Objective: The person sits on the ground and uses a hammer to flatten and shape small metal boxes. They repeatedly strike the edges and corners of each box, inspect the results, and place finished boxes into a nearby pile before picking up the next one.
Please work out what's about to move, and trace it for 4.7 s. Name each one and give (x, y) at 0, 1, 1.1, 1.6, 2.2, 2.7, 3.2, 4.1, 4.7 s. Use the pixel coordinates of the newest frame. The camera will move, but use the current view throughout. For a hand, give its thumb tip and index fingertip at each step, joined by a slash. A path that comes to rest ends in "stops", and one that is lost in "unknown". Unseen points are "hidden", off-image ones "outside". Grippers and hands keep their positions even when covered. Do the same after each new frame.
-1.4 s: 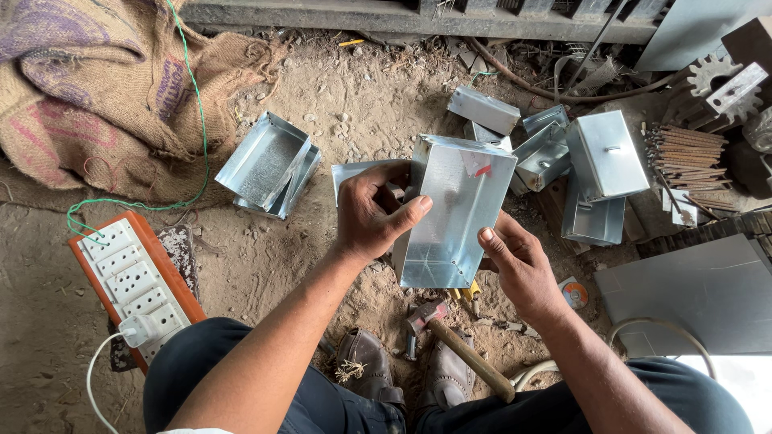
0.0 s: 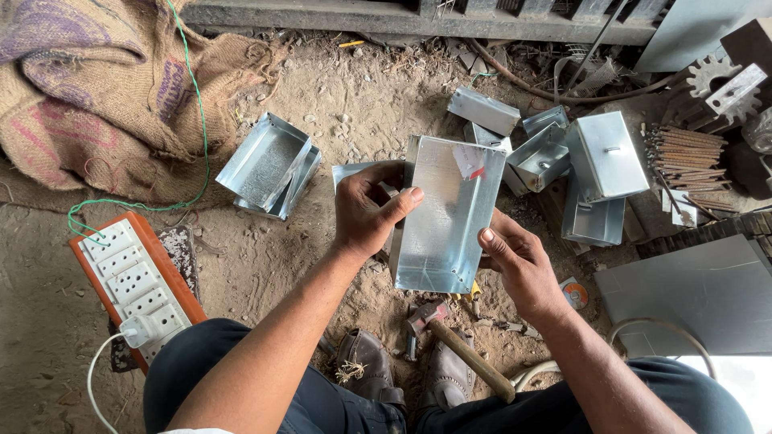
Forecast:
open galvanized metal box with red-and-white label: (448, 215) (449, 216) (449, 216) (448, 228) (445, 226) (444, 228) (443, 227) (449, 226) (459, 227)
left hand: (417, 193)/(414, 173) (419, 195)/(415, 175) (417, 194)/(415, 175) (424, 205)/(420, 188) (422, 198)/(420, 182) (421, 199)/(418, 185) (420, 198)/(417, 182) (426, 208)/(418, 175) (439, 219)/(424, 175)
right hand: (485, 234)/(470, 208) (486, 233)/(471, 209) (485, 232)/(470, 208) (489, 229)/(463, 227) (515, 220)/(467, 222) (502, 225)/(463, 227) (503, 233)/(463, 225) (500, 239)/(466, 228) (502, 252)/(468, 224)

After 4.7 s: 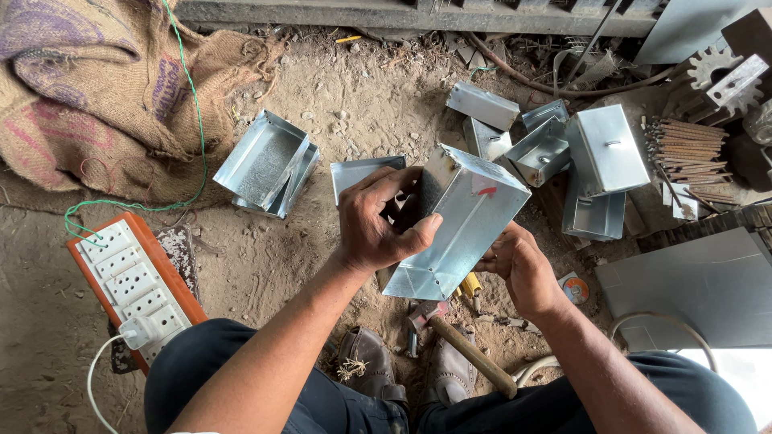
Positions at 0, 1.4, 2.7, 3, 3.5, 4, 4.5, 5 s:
open galvanized metal box with red-and-white label: (458, 223) (440, 216) (445, 218) (447, 217) (454, 217) (456, 220) (461, 226) (462, 226)
left hand: (438, 216)/(423, 171) (409, 188)/(403, 166) (420, 192)/(412, 170) (425, 192)/(413, 171) (429, 186)/(420, 168) (440, 194)/(428, 169) (451, 205)/(434, 171) (449, 205)/(435, 171)
right hand: (502, 248)/(468, 220) (496, 228)/(460, 214) (502, 222)/(458, 220) (501, 222)/(461, 220) (499, 227)/(464, 226) (503, 231)/(464, 223) (507, 230)/(468, 230) (510, 227)/(470, 227)

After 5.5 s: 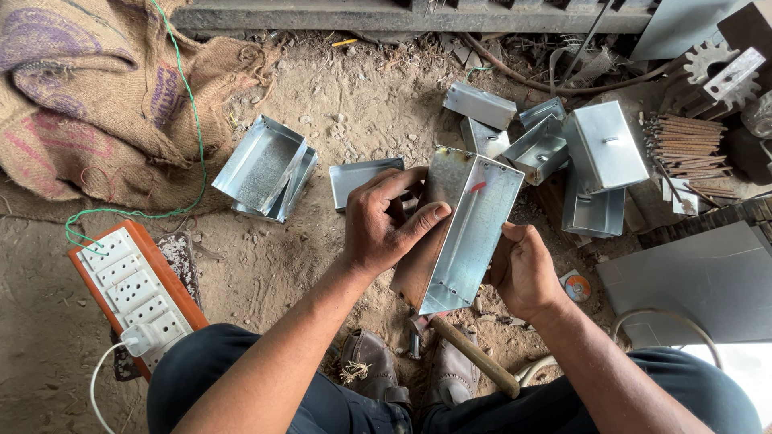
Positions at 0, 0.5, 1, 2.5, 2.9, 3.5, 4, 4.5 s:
open galvanized metal box with red-and-white label: (460, 228) (459, 228) (459, 228) (461, 225) (453, 221) (383, 173) (414, 225) (372, 182)
left hand: (446, 209)/(428, 173) (444, 209)/(429, 173) (445, 209)/(428, 172) (451, 220)/(433, 177) (428, 199)/(423, 185) (357, 186)/(360, 184) (390, 225)/(381, 219) (344, 185)/(336, 184)
right hand: (509, 226)/(471, 232) (509, 226)/(471, 232) (509, 225)/(471, 231) (509, 226)/(473, 227) (503, 221)/(474, 227) (494, 210)/(472, 206) (478, 228)/(465, 222) (410, 289)/(457, 227)

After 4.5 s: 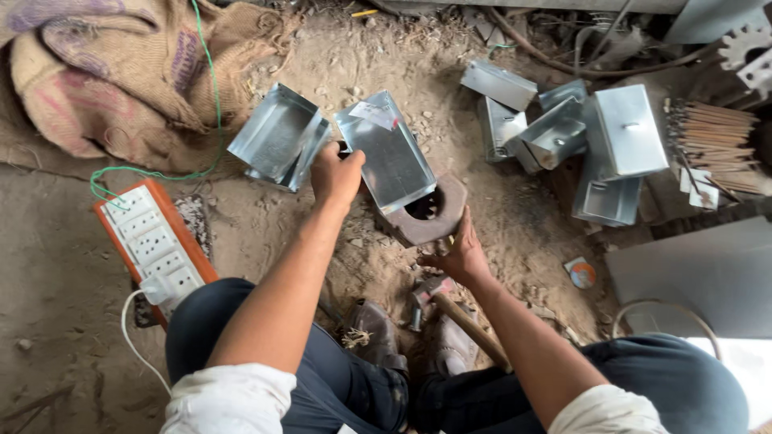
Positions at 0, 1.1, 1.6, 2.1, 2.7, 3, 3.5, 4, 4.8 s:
open galvanized metal box with red-and-white label: (386, 151) (380, 149) (394, 147) (400, 167) (411, 176) (417, 184) (424, 186) (427, 191) (439, 203)
wooden-handled hammer: (463, 322) (463, 322) (463, 322) (461, 319) (471, 306) (552, 233) (524, 214) (515, 212) (455, 222)
left hand: (359, 152)/(351, 150) (353, 152)/(350, 147) (366, 151)/(364, 141) (378, 159)/(381, 139) (382, 153)/(387, 137) (390, 173)/(391, 150) (387, 178)/(392, 151) (392, 177)/(395, 157) (411, 185)/(412, 165)
right hand: (416, 258)/(468, 201) (399, 242)/(424, 192) (400, 248)/(426, 197) (437, 291)/(459, 270) (459, 292)/(469, 317) (543, 220)/(535, 229) (506, 198)/(503, 223) (495, 193)/(494, 217) (441, 215)/(447, 234)

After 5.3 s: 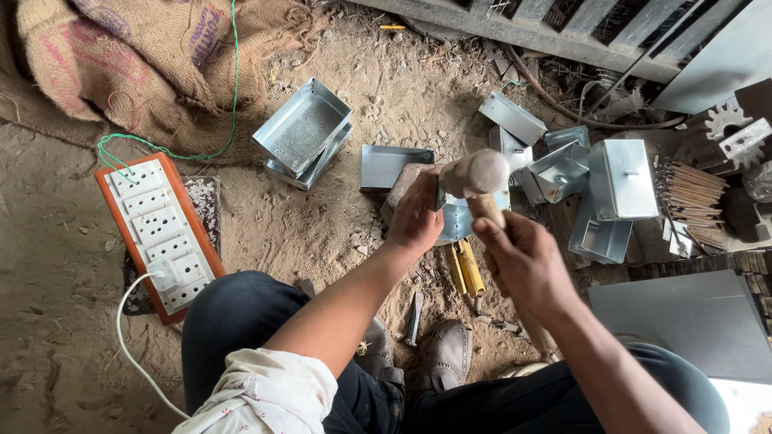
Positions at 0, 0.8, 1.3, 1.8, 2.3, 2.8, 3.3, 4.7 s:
open galvanized metal box with red-and-white label: (458, 215) (456, 213) (455, 207) (448, 199) (428, 187) (428, 185) (439, 194) (440, 203)
wooden-handled hammer: (496, 229) (483, 232) (494, 220) (633, 241) (567, 275) (502, 329) (490, 337) (490, 337)
short steel chisel: (414, 318) (414, 318) (414, 318) (414, 318) (414, 318) (414, 318) (422, 311) (541, 250)
left hand: (435, 195)/(442, 174) (435, 191)/(439, 174) (431, 193)/(436, 175) (411, 199)/(410, 179) (400, 196)/(392, 179) (407, 196)/(395, 190) (414, 163)/(402, 145) (404, 207)/(408, 200)
right hand: (481, 223)/(478, 239) (484, 218)/(478, 235) (470, 202)/(474, 226) (585, 213)/(575, 228) (526, 251)/(524, 265) (485, 323)/(459, 307) (430, 345)/(409, 331) (539, 255)/(544, 239)

